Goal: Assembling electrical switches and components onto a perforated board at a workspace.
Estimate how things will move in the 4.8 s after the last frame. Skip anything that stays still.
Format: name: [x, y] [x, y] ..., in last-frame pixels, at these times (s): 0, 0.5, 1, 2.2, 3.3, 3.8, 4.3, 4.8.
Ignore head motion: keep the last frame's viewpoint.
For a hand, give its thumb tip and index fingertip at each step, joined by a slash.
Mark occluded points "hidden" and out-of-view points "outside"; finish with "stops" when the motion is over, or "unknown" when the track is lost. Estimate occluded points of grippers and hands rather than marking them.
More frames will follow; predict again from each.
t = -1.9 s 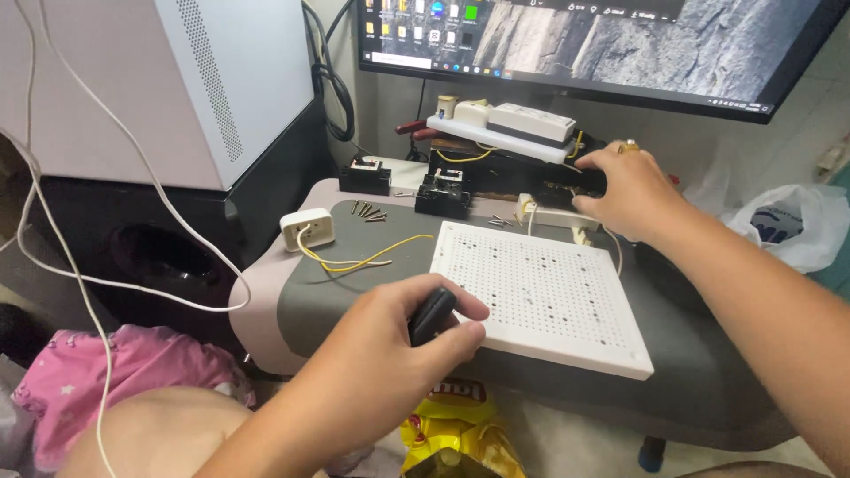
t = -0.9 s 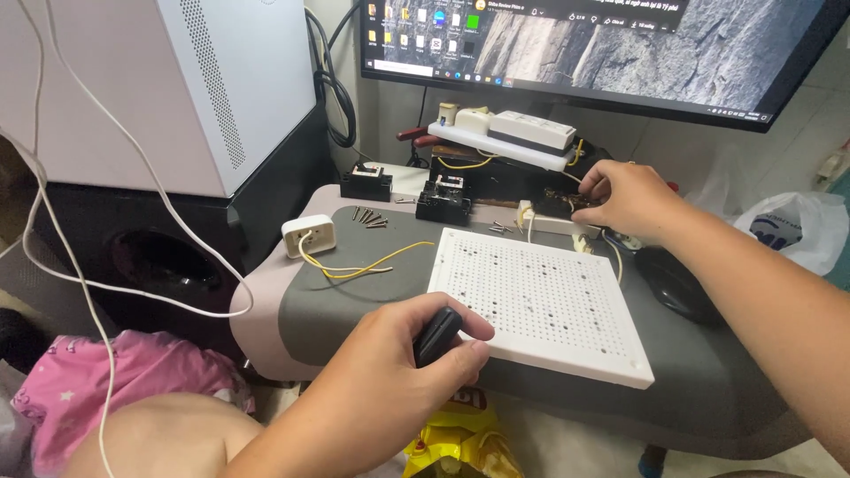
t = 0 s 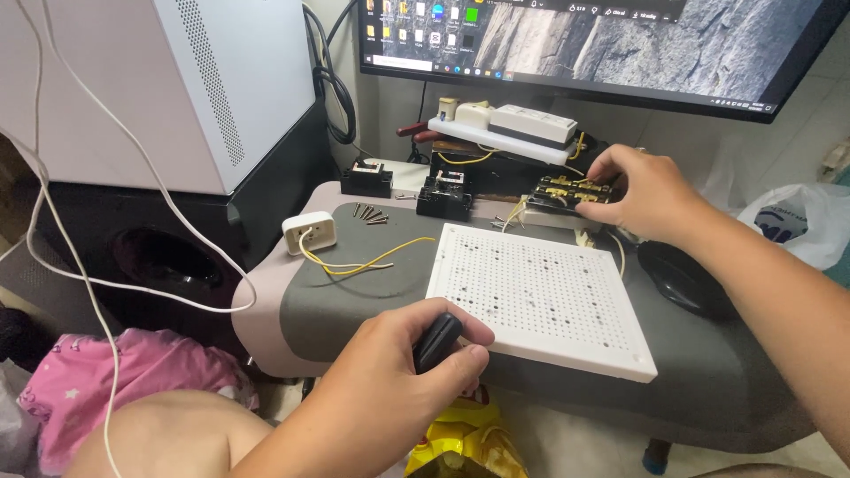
black-handled screwdriver: [434, 344] [436, 337] [435, 255] [359, 384] [341, 385] [339, 383] [336, 380] [335, 374]
black socket base with brass contacts and wires: [571, 197] [644, 189] [595, 248] [435, 226] [412, 220] [389, 215] [383, 215] [393, 220]
white perforated board: [537, 297] [537, 297] [537, 297] [537, 297] [511, 306] [509, 308] [522, 308] [574, 287]
left hand: [479, 351]/[489, 355] [479, 343]/[488, 347] [500, 259]/[490, 247] [389, 225]/[409, 259] [362, 220]/[385, 253] [348, 219]/[368, 245] [344, 222]/[361, 247] [354, 220]/[365, 254]
right hand: [582, 209]/[593, 184] [664, 185]/[677, 169] [630, 245]/[631, 225] [536, 342]/[519, 370] [595, 351]/[564, 355] [601, 359]/[575, 363] [628, 356]/[600, 351] [705, 278]/[667, 281]

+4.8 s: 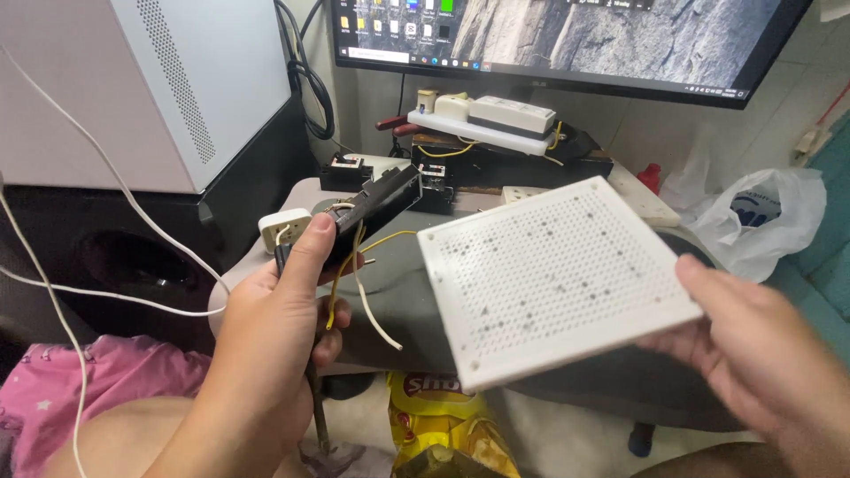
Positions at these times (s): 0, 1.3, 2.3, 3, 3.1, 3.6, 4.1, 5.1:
black-handled screwdriver: [312, 374] [304, 388] [398, 260] [453, 261] [446, 251] [503, 223] [425, 300] [453, 274]
black socket base with brass contacts and wires: [368, 215] [379, 222] [509, 244] [563, 236] [554, 234] [576, 254] [586, 254] [570, 267]
white perforated board: [554, 278] [525, 313] [514, 300] stops
left hand: [327, 217]/[341, 250] [328, 226]/[351, 255] [455, 232]/[462, 280] [522, 237]/[484, 283] [521, 235]/[511, 269] [579, 246]/[560, 264] [468, 299]/[471, 330] [469, 300]/[466, 307]
right hand: [681, 264]/[645, 269] [539, 241]/[550, 233] [541, 351]/[536, 282] [518, 311]/[500, 278] [526, 312]/[525, 282] [540, 284]/[524, 219] [552, 262]/[594, 218] [539, 286]/[561, 238]

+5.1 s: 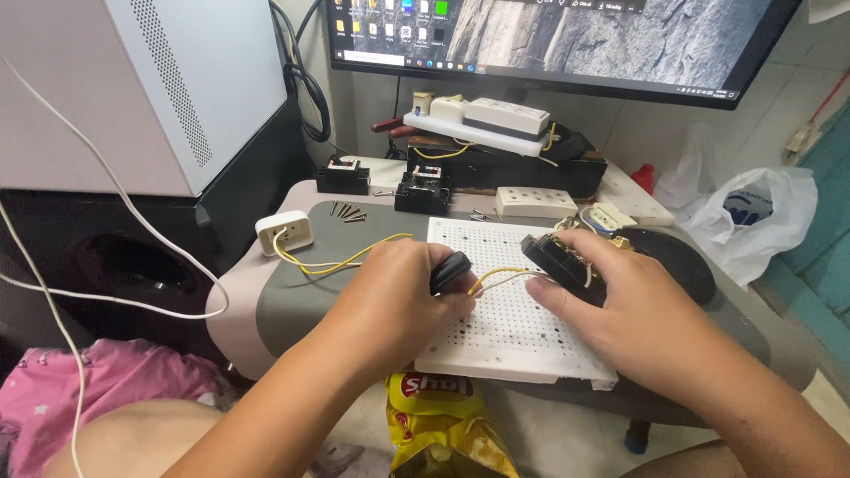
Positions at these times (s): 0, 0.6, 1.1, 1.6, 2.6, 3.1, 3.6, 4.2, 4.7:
black-handled screwdriver: [449, 274] [442, 293] [447, 284] [461, 286] [448, 285] [455, 287] [456, 269] [452, 299] [392, 341]
black socket base with brass contacts and wires: [564, 266] [555, 286] [556, 268] [552, 271] [548, 275] [554, 299] [554, 299] [544, 301] [538, 305]
left hand: [465, 300]/[462, 307] [466, 325]/[478, 314] [466, 300]/[469, 306] [460, 311]/[475, 316] [467, 315]/[461, 324] [470, 310]/[463, 319] [466, 301]/[475, 300] [469, 317]/[436, 325] [435, 339]/[433, 358]
right hand: [534, 285]/[556, 237] [518, 318]/[527, 261] [534, 296]/[520, 256] [547, 304]/[506, 255] [520, 300]/[503, 257] [518, 334]/[509, 288] [516, 338]/[510, 284] [507, 347]/[501, 280] [505, 349]/[492, 282]

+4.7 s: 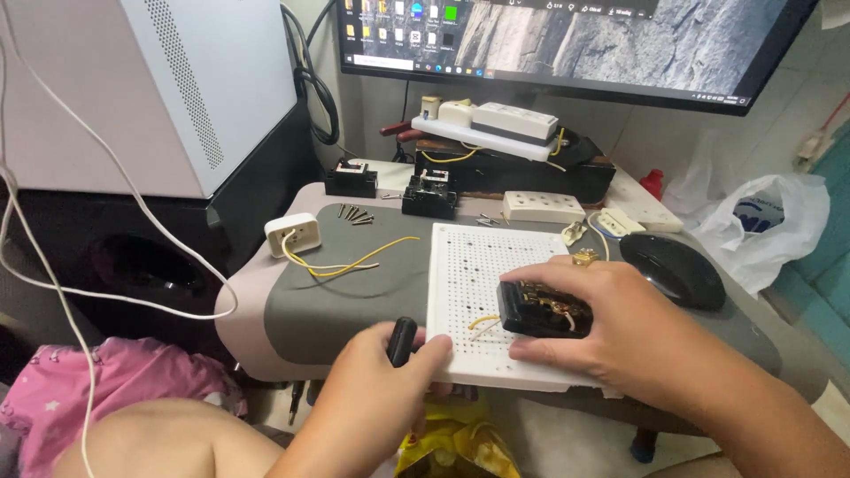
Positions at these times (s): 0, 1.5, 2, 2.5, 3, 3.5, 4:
black-handled screwdriver: [400, 344] [430, 316] [397, 347] [426, 379] [427, 387] [415, 388] [436, 341]
black socket base with brass contacts and wires: [547, 311] [538, 317] [538, 317] [543, 318] [529, 330] [523, 344] [529, 338]
left hand: [442, 342]/[440, 362] [457, 321]/[435, 313] [446, 354]/[449, 366] [479, 364]/[472, 361] [472, 377]/[484, 373] [459, 371]/[457, 379] [490, 369]/[459, 286]
right hand: [513, 355]/[501, 287] [501, 367]/[491, 290] [499, 366]/[486, 295] [508, 363]/[493, 295] [491, 381]/[475, 304] [511, 379]/[500, 320] [547, 374]/[535, 280]

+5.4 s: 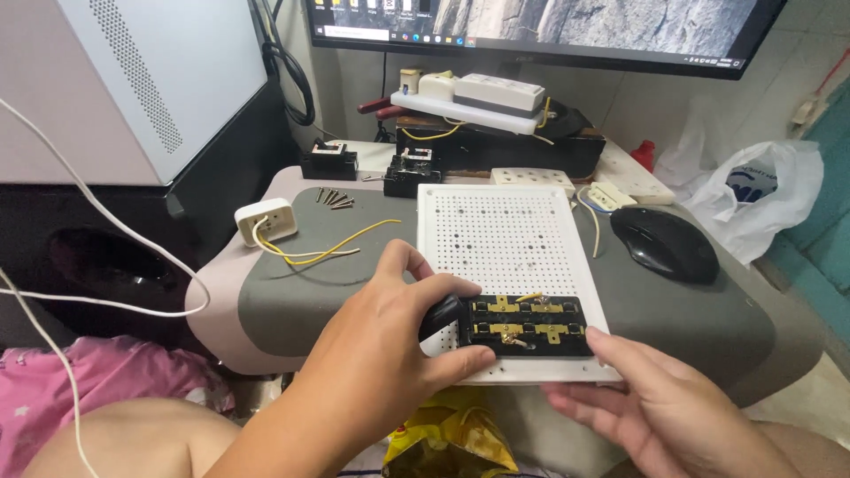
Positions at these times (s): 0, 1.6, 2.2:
black socket base with brass contacts and wires: [527, 325] [526, 334] [526, 346]
left hand: [491, 359]/[474, 300] [481, 370]/[476, 306] [483, 381]/[477, 315]
right hand: [581, 312]/[588, 309] [588, 317]/[544, 307] [587, 321]/[541, 304]

